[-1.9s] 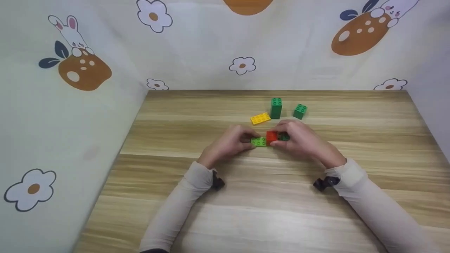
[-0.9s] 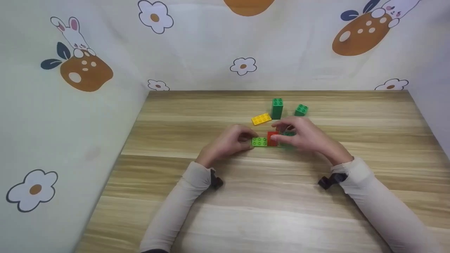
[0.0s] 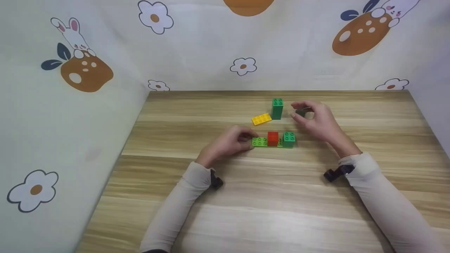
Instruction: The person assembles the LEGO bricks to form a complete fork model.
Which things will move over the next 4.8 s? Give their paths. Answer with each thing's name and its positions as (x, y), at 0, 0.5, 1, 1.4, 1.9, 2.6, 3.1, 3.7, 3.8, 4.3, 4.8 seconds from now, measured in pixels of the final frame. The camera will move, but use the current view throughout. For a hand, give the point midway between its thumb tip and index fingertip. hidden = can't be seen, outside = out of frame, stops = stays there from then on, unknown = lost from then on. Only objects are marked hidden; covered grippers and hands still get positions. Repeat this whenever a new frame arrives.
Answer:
small green square brick: (301, 112) (301, 112) (301, 111) (301, 111) (302, 111) (298, 110) (293, 109) (286, 110) (284, 111) (274, 116) (265, 124)
right hand: (290, 113) (295, 111) (297, 111) (300, 112) (300, 113) (297, 110) (291, 110) (284, 111) (282, 112) (272, 117) (263, 125)

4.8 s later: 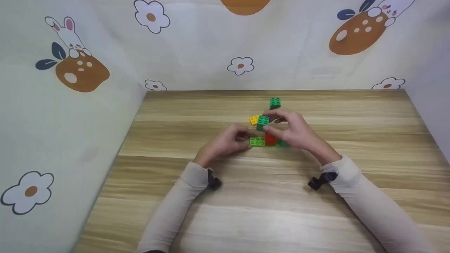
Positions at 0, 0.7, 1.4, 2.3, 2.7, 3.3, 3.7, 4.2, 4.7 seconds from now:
small green square brick: (262, 123) (258, 131) (256, 135) stops
right hand: (260, 124) (255, 133) (254, 137) stops

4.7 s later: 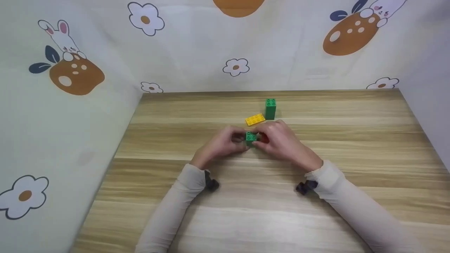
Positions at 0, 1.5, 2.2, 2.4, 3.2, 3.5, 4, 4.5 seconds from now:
left hand: (247, 145) (248, 146) (248, 146) (248, 146) (247, 145) (244, 139) (245, 122) (247, 124)
right hand: (249, 140) (248, 141) (266, 140) (271, 143) (278, 146) stops

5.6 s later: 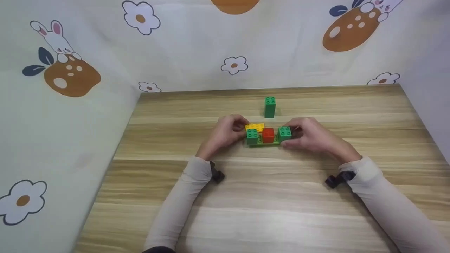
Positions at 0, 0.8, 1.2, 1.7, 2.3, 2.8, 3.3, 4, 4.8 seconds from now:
small green square brick: (252, 137) (255, 130) (254, 128) (251, 130) stops
flat yellow plate: (255, 127) (266, 141) stops
left hand: (245, 131) (255, 140) (253, 136) (248, 136) (247, 140) stops

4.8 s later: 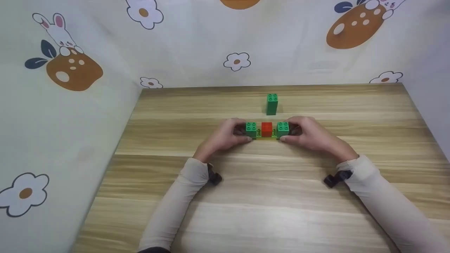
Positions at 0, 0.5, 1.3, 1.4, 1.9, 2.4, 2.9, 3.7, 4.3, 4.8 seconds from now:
small green square brick: (251, 129) (251, 130) (252, 130) (251, 130) (251, 130) (251, 131) (256, 121) (262, 110) (260, 108) (259, 107)
small green square brick: (283, 129) (283, 129) (283, 130) (283, 130) (284, 130) (283, 130) (291, 121) (298, 110) (297, 108) (295, 107)
red square brick: (266, 129) (267, 130) (267, 129) (267, 130) (267, 130) (267, 130) (273, 120) (279, 110) (278, 108) (276, 108)
long lime green plate: (266, 137) (267, 137) (267, 137) (267, 138) (267, 138) (266, 139) (273, 129) (279, 119) (277, 117) (276, 116)
flat yellow plate: (266, 139) (267, 139) (267, 139) (267, 139) (267, 140) (267, 140) (272, 131) (279, 122) (276, 120) (275, 118)
tall green brick: (272, 104) (272, 104) (272, 104) (272, 104) (272, 104) (270, 105) (266, 107) (265, 124) (271, 127) (271, 128)
left hand: (250, 137) (240, 131) (261, 105) (263, 103) (267, 101) (266, 103) (261, 107) (257, 118) (265, 123) (253, 115)
right hand: (278, 138) (279, 139) (279, 138) (279, 138) (279, 139) (279, 139) (286, 129) (294, 119) (292, 116) (291, 116)

